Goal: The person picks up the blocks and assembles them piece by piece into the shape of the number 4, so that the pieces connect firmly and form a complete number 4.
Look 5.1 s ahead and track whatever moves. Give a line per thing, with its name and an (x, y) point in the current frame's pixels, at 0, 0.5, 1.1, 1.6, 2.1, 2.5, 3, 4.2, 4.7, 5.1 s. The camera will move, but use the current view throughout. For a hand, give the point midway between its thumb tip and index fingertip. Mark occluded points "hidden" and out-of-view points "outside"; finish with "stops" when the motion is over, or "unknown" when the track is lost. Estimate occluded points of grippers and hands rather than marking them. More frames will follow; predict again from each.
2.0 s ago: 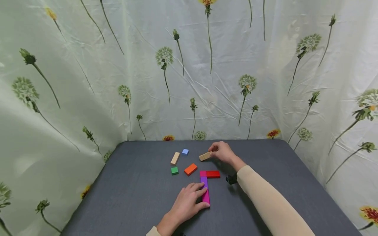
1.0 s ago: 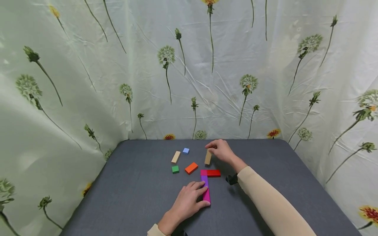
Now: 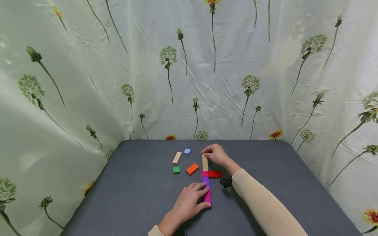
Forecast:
right hand: (201, 155) (201, 156) (200, 159) (199, 162) (200, 162) (200, 162) (200, 162) (208, 177) (209, 183) (209, 184)

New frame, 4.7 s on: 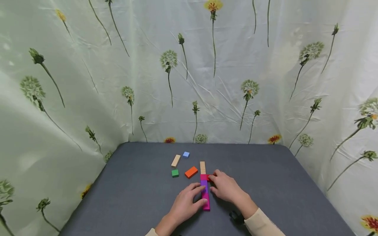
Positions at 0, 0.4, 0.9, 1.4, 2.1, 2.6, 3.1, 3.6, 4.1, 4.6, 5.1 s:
left hand: (205, 195) (202, 192) (195, 180) (191, 172) (191, 174) (191, 172) (190, 172) (192, 174) (193, 178) stops

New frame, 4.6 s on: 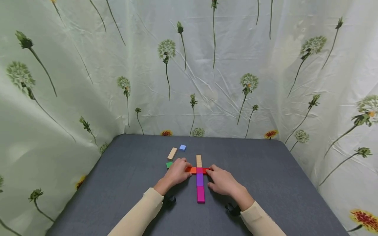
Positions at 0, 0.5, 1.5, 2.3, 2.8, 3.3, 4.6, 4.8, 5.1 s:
left hand: (190, 172) (190, 173) (190, 173) (189, 165) (183, 155) (182, 151) stops

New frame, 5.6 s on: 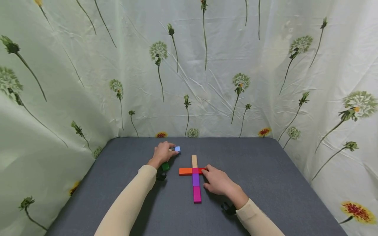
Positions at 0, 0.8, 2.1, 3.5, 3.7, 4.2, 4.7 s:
small light blue square block: (177, 149) (176, 152) (175, 166) (176, 172) stops
left hand: (175, 151) (174, 153) (172, 168) (174, 173) stops

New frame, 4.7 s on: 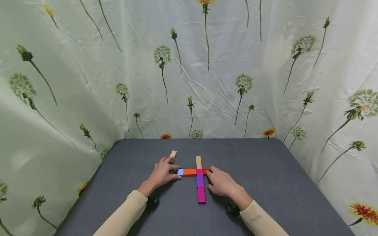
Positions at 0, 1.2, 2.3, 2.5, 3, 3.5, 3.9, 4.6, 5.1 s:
left hand: (179, 173) (170, 153) (170, 155) unknown

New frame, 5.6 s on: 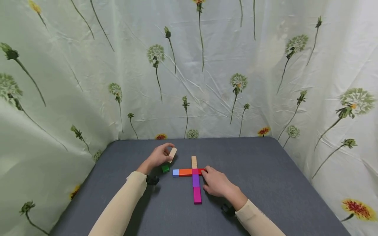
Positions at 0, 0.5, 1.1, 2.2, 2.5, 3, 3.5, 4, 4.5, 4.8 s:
plain wooden rectangular block: (172, 155) (175, 157) (176, 160) (176, 162) stops
left hand: (172, 154) (175, 156) (175, 159) (175, 162) (174, 160) (171, 160) (168, 163) (168, 166) stops

